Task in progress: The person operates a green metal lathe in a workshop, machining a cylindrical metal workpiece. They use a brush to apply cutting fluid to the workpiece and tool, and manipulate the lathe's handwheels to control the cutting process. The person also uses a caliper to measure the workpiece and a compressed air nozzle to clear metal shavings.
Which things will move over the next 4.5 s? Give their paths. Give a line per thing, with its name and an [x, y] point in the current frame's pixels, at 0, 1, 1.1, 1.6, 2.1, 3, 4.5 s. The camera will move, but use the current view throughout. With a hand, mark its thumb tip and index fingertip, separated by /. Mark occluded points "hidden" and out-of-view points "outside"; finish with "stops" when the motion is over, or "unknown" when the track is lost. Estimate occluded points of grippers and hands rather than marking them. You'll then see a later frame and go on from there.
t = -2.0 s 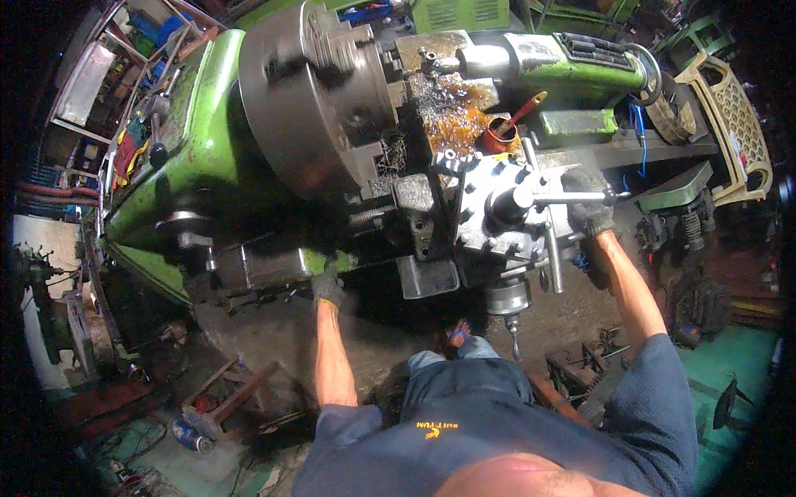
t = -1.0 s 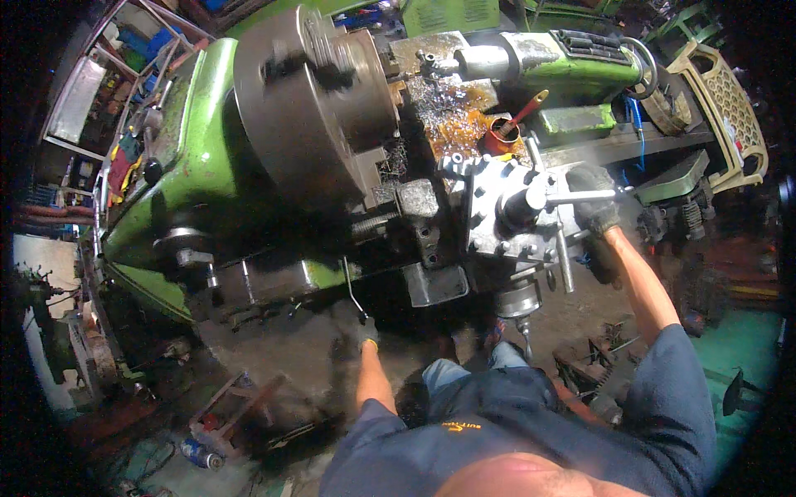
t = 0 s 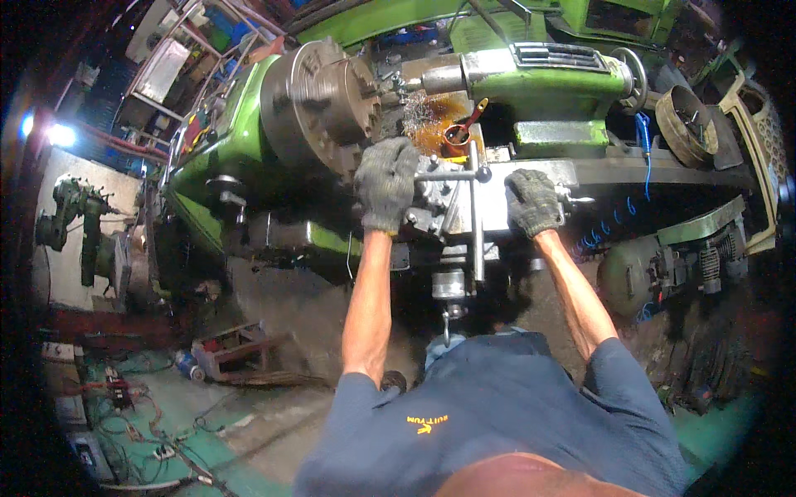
left hand: [410, 153]/[404, 145] [418, 161]/[414, 166] stops

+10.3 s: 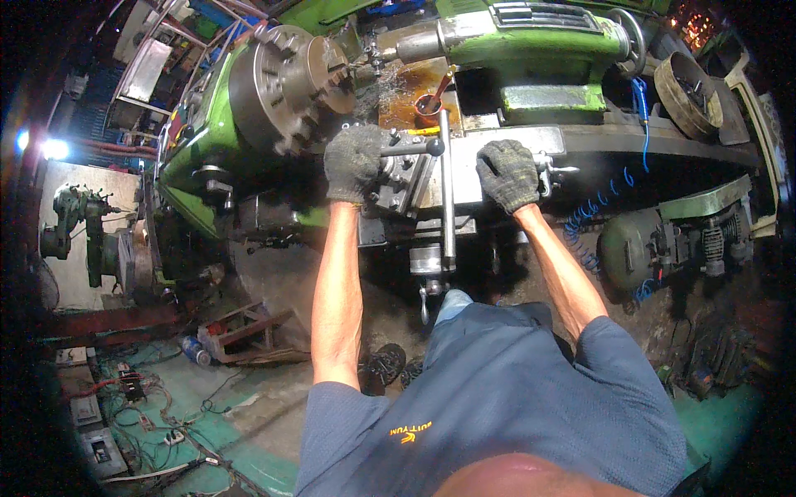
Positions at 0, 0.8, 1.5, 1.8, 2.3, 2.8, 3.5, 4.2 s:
metal tailstock handwheel: [629, 43] [629, 43] [640, 40] [636, 38] [647, 52] [652, 44] [642, 43] [642, 43]
blue air blow gun with coiled hose: [639, 96] [639, 96] [639, 96] [639, 96] [639, 96] [639, 96] [639, 96] [660, 110]
left hand: [378, 139]/[380, 133] [378, 139]/[377, 136] [408, 134]/[398, 134] [484, 154]/[476, 155] [479, 174]/[475, 173] [475, 164]/[472, 159] [417, 163]/[403, 147] [426, 143]/[409, 148]
right hand: [483, 165]/[485, 156] [481, 164]/[485, 157] [641, 39]/[656, 40] [633, 49]/[645, 52] [667, 96]/[676, 104] [667, 83]/[676, 91] [658, 87]/[667, 84] [643, 111]/[647, 109]

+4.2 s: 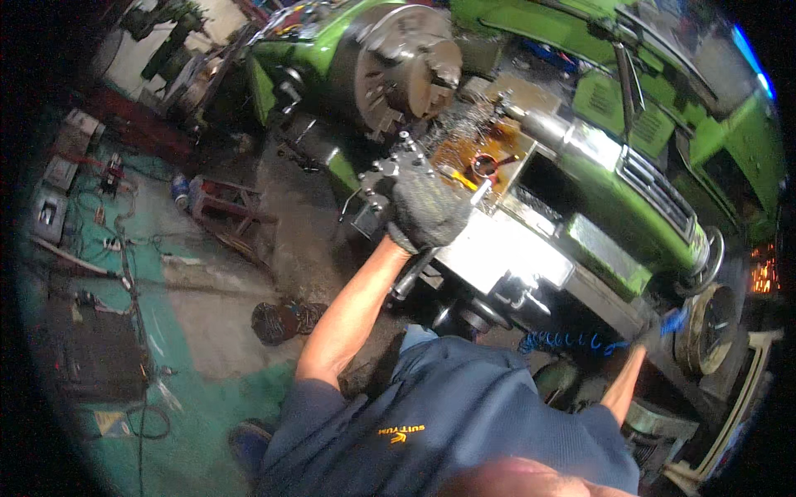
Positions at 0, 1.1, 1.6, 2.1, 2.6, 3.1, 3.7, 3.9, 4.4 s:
blue air blow gun with coiled hose: [672, 322] [573, 143] [535, 133] [530, 127] [529, 124] [539, 125] [512, 102] [510, 100] [505, 100]
left hand: [455, 201]/[440, 194] [471, 197]/[458, 199] [476, 197]/[453, 202] [470, 199]/[458, 200] [474, 195]/[450, 203] [475, 195]/[455, 199] [475, 200]/[457, 200] [474, 196]/[457, 196] [473, 199]/[451, 202]
right hand: [661, 309]/[666, 310] [568, 163]/[580, 151] [537, 157]/[547, 142] [532, 153]/[539, 122] [532, 151]/[542, 132] [537, 151]/[553, 140] [509, 124]/[523, 132] [505, 120]/[517, 128] [500, 122]/[516, 131]

